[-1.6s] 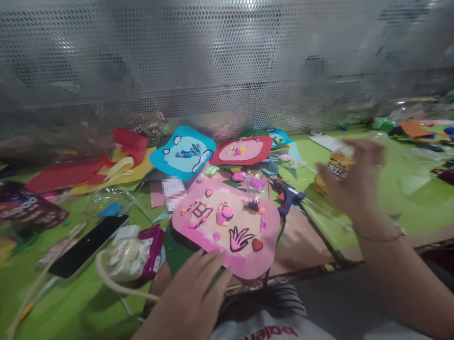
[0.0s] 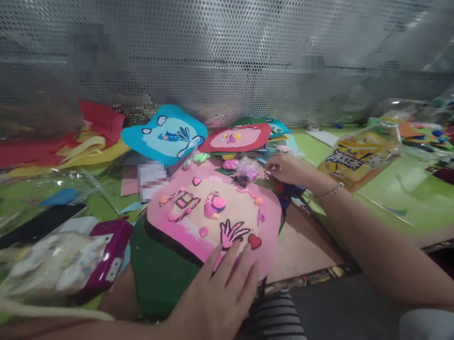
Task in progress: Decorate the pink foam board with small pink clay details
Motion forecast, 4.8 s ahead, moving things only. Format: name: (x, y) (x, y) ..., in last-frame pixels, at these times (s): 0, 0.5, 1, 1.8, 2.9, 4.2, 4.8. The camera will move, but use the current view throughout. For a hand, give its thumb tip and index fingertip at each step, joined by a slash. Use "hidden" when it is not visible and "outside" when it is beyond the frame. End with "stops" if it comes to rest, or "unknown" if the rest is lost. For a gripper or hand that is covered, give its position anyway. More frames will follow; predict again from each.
thin pink sculpting tool: hidden hidden (263, 155) (238, 196) (235, 196) stops
left hand: (255, 308)/(256, 268) (250, 310)/(258, 268) (249, 296)/(258, 268) (245, 291)/(251, 259) (241, 281)/(251, 258) (246, 289)/(253, 258) (247, 292)/(253, 259)
right hand: (263, 172)/(264, 168) (263, 184)/(271, 186) (265, 168)/(267, 171) (237, 205)/(236, 208) (235, 201)/(235, 201) (234, 198)/(234, 198) (233, 198)/(230, 200)

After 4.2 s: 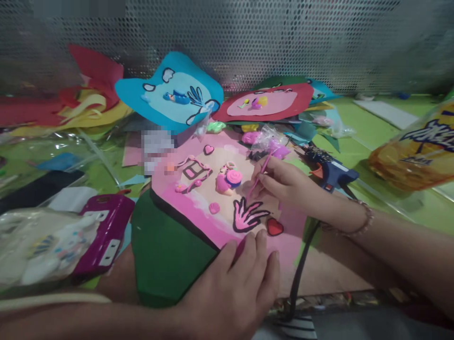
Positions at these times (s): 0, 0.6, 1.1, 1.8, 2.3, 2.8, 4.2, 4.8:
right hand: (257, 180)/(258, 181) (256, 181)/(253, 183) (258, 182)/(251, 181) (257, 186)/(251, 184) (258, 182)/(252, 181) (257, 186)/(250, 189) (255, 183)/(246, 186) (255, 186)/(248, 190)

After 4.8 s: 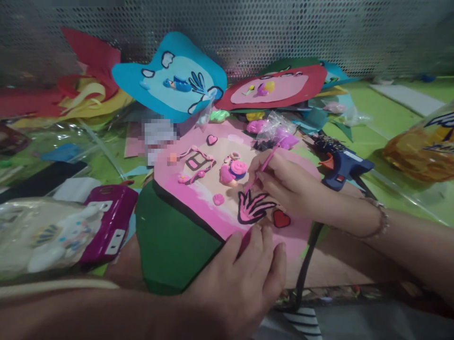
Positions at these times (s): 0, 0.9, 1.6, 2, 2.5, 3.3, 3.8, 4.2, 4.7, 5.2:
thin pink sculpting tool: (261, 169) (261, 169) (253, 181) (259, 168) stops
right hand: (261, 176)/(253, 181) (259, 176)/(252, 178) (252, 184)/(243, 189) (256, 179)/(249, 180) (257, 178)/(249, 178) (257, 181)/(250, 184) (257, 181)/(250, 182) (256, 179)/(248, 179) (255, 178)/(249, 180) (257, 181)/(249, 182)

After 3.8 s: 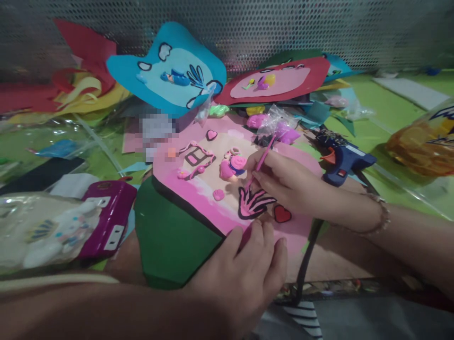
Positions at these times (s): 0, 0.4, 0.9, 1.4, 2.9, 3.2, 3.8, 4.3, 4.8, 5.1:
thin pink sculpting tool: (261, 161) (260, 161) (260, 162) (261, 161) (263, 157) (265, 157) (281, 166) (281, 168) (279, 166) (267, 160)
right hand: (258, 176)/(250, 177) (257, 173)/(249, 173) (256, 173)/(249, 174) (258, 176)/(249, 177) (261, 165)/(254, 166) (260, 167)/(262, 167) (265, 179)/(261, 180) (256, 182)/(260, 177) (262, 179)/(262, 167) (257, 171)/(263, 156)

